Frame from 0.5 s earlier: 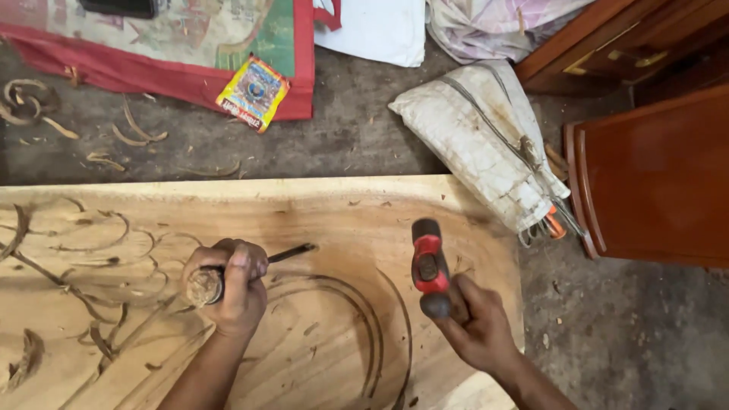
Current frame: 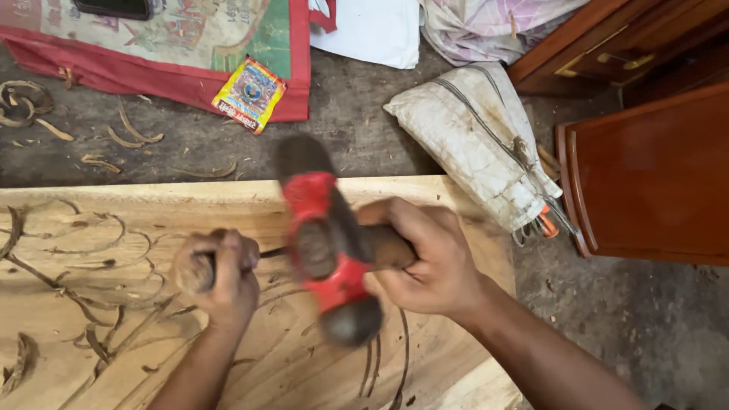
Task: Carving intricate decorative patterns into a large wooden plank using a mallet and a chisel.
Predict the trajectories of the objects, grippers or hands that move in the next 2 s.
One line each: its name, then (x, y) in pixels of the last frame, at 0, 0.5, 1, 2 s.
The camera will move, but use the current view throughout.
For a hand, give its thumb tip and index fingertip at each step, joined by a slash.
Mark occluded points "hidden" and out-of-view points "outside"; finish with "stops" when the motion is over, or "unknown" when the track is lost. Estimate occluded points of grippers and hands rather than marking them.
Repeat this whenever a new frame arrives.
red ball-peen hammer with wooden handle: (330, 245) (270, 235) (251, 238) (75, 334)
carving chisel with wooden handle: (214, 266) (193, 280) (196, 285) hidden
left hand: (232, 242)/(223, 259) (220, 248)/(215, 252) (226, 262)/(215, 258) (247, 246)/(238, 260)
right hand: (373, 255)/(363, 226) (312, 256)/(303, 216) (337, 248)/(302, 212) (264, 246)/(230, 234)

